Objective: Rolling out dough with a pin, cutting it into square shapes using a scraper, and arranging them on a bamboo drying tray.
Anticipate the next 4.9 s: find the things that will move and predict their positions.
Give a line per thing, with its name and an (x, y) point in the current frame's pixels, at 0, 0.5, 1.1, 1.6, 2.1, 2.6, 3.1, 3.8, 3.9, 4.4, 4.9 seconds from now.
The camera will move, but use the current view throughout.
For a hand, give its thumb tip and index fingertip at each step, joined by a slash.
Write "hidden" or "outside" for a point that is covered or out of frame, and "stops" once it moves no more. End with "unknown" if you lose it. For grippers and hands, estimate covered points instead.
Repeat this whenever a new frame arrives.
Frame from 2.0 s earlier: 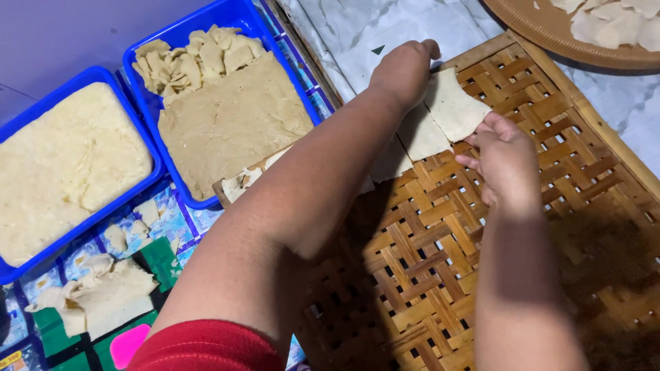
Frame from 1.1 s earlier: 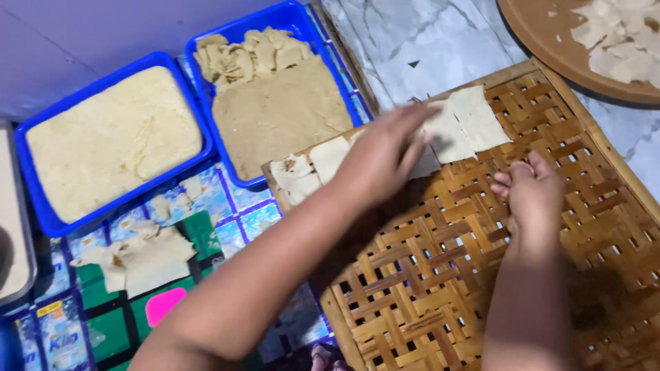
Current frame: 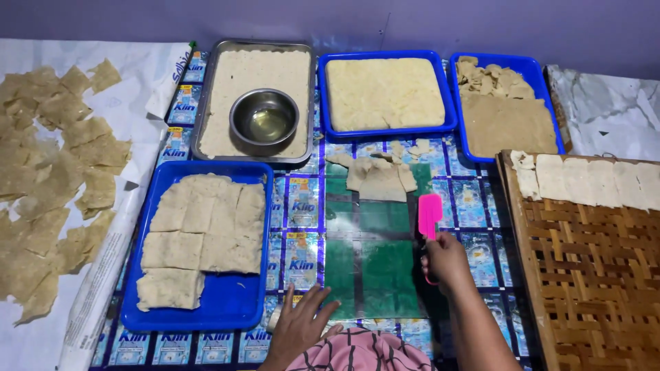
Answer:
pink plastic spatula: (430, 229) (401, 187) (352, 191) (373, 209) (378, 196) (467, 231) (466, 214) (464, 186) stops
rolling pin: (276, 321) (275, 320) (273, 321) (274, 319) (312, 322) (356, 326) (384, 165) (379, 181) (379, 182) (381, 196) (380, 206)
ragged sheet of dough: (379, 177) (373, 177) (379, 183) (382, 183) (394, 182) (385, 186) (385, 186) (380, 161) (380, 160) (381, 175) (379, 179)
left hand: (339, 322)/(335, 301) (327, 316)/(335, 304) (327, 321)/(331, 313) (325, 321)/(330, 312) (311, 326)/(320, 318) (325, 333)/(326, 302) (359, 179)/(357, 152) (362, 178)/(347, 170) (360, 181)/(347, 172) (346, 177)/(343, 158) (352, 197)/(345, 176)
right hand: (430, 242)/(426, 244) (402, 211)/(407, 193) (355, 212)/(359, 198) (377, 236)/(383, 216) (379, 206)/(379, 207) (473, 247)/(488, 250) (415, 150)/(424, 158) (408, 166)/(414, 171) (407, 168)/(416, 174) (411, 173)/(411, 146) (410, 195)/(412, 174)

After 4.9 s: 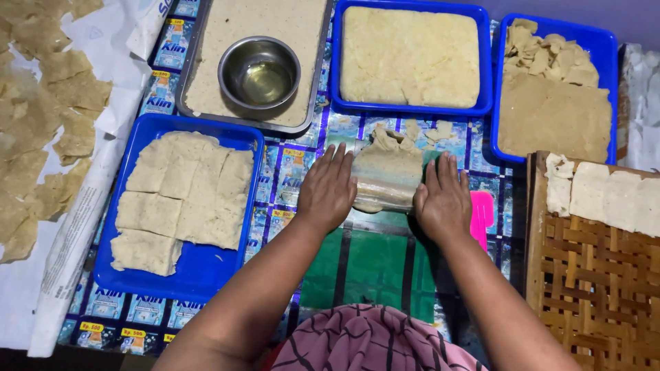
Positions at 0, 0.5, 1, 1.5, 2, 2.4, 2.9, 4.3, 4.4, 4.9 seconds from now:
rolling pin: (385, 193) (383, 190) (379, 209) (378, 200) (379, 209) (371, 231) (373, 229) (376, 178) (374, 184) (365, 180)
ragged sheet of dough: (388, 167) (385, 165) (382, 181) (379, 176) (384, 177) (380, 191) (381, 190) (374, 196) (373, 168) (381, 202)
left hand: (354, 180)/(350, 153) (346, 177)/(340, 149) (344, 190)/(340, 159) (341, 172)/(335, 143) (340, 185)/(339, 150) (342, 226)/(338, 194) (344, 228)/(338, 198) (348, 142)/(339, 110) (347, 156)/(342, 128) (335, 202)/(322, 168)
right hand: (422, 186)/(430, 161) (417, 178)/(427, 154) (419, 193)/(430, 170) (417, 178)/(429, 154) (420, 183)/(429, 164) (404, 232)/(429, 205) (409, 225)/(421, 199) (407, 144)/(423, 117) (404, 161)/(417, 136) (373, 253)/(378, 236)

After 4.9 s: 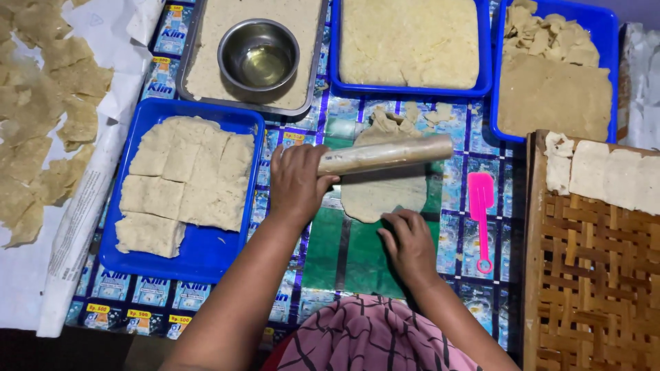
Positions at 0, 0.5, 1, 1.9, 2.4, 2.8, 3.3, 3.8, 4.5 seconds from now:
pink plastic spatula: (482, 216) (482, 207) (370, 226) (486, 207) (471, 224) stops
rolling pin: (369, 158) (355, 240) (366, 281) (357, 297) (352, 297) (379, 234) (382, 202) (380, 209) (383, 197)
ragged sheet of dough: (385, 179) (385, 179) (385, 179) (399, 165) (387, 173) (387, 173) (385, 162) (386, 168) (386, 172)
left hand: (339, 182)/(326, 148) (321, 251)/(316, 221) (342, 240)/(338, 232) (409, 207)/(406, 199) (334, 301)/(343, 269) (353, 241)/(354, 212) (362, 210)/(358, 177) (355, 212)/(350, 182) (350, 168)/(345, 137)
right hand: (378, 232)/(382, 215) (474, 235)/(484, 217) (393, 229)/(393, 228) (484, 227)/(493, 206) (393, 314)/(376, 294) (421, 231)/(405, 223) (415, 204)/(427, 175) (417, 205)/(427, 179) (424, 168)/(436, 147)

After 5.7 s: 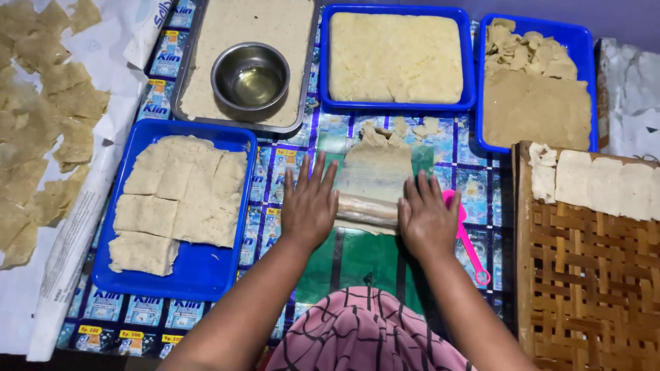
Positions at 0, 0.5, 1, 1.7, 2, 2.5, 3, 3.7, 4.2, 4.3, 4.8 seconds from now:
pink plastic spatula: (464, 235) (456, 228) (446, 227) (420, 227) (386, 221) (384, 220) (421, 242) (318, 229) (412, 252) (408, 251) (410, 234)
rolling pin: (367, 211) (367, 230) (323, 264) (322, 272) (319, 275) (313, 283) (326, 295) stops
ragged sheet of dough: (374, 175) (367, 186) stops
left hand: (336, 192)/(334, 162) (356, 239)/(359, 212) (315, 271)/(317, 246) (317, 277)/(318, 254) (319, 282)/(316, 257) (315, 288)/(311, 265) (327, 251)/(327, 245) (329, 228)/(321, 212) (363, 167)/(370, 137) (369, 168)/(373, 130) (379, 138)/(376, 130)
right hand: (401, 201)/(407, 180) (453, 244)/(467, 234) (466, 229)/(458, 224) (438, 224)/(442, 224) (406, 218)/(414, 217) (402, 217)/(417, 231) (436, 234)/(449, 250) (355, 247)/(356, 221) (424, 269)/(432, 265) (420, 269)/(427, 268) (415, 251)/(419, 256)

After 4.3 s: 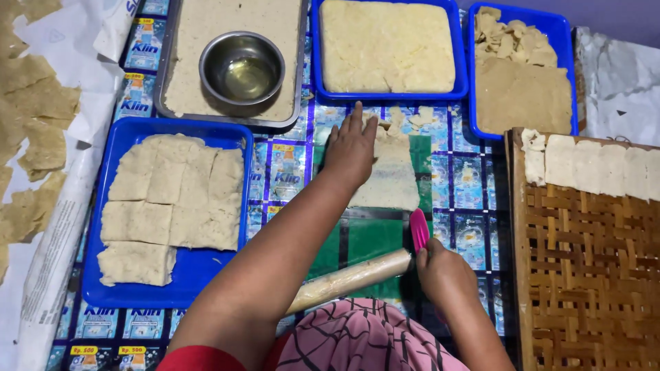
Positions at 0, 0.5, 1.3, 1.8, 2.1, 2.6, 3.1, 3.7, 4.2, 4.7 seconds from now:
pink plastic spatula: (420, 235) (419, 220) (369, 236) (363, 197) (372, 175) (421, 219) (439, 129) (358, 233) (348, 208) (373, 150)
rolling pin: (345, 280) (345, 280) (345, 280) (345, 288) (342, 290) (333, 285) (342, 289) (338, 287) (334, 292) (336, 296)
left hand: (368, 156)/(372, 117) (378, 125)/(374, 117) (325, 236)/(328, 218) (328, 275)/(334, 258) (327, 281)/(335, 264) (333, 282)/(332, 264) (334, 278)/(332, 261) (335, 280)/(331, 273) (332, 281)/(330, 276) (334, 283)/(333, 280)
right hand: (424, 254)/(429, 253) (419, 236)/(421, 241) (377, 252)/(383, 255) (362, 213)/(371, 219) (380, 197)/(378, 176) (434, 237)/(429, 222) (459, 135)/(460, 137) (374, 260)/(365, 235) (355, 225)/(352, 213) (392, 162)/(384, 157)

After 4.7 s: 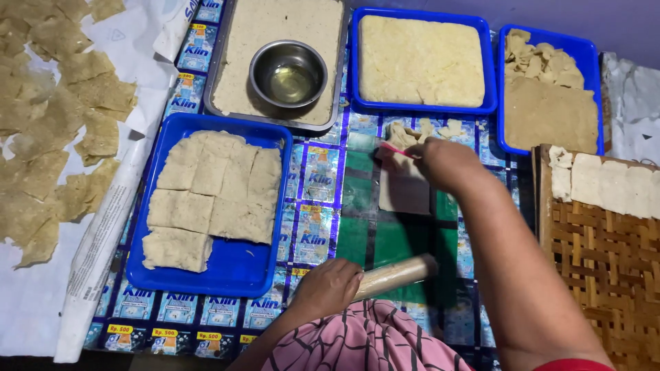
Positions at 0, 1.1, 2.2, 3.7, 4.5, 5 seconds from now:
pink plastic spatula: (400, 151) (445, 185) (439, 221) (410, 217) (424, 219) (434, 221)
cut dough square: hidden hidden (426, 199) (376, 195) (496, 240) outside
left hand: (357, 277)/(355, 274) (354, 269)/(352, 266) (417, 190)/(421, 190) (358, 189)/(354, 182) (505, 229)/(501, 221) (598, 273)/(586, 235)
right hand: (419, 164)/(411, 159) (465, 190)/(464, 187) (433, 226)/(432, 239) (412, 223)/(411, 239) (525, 225)/(488, 221) outside

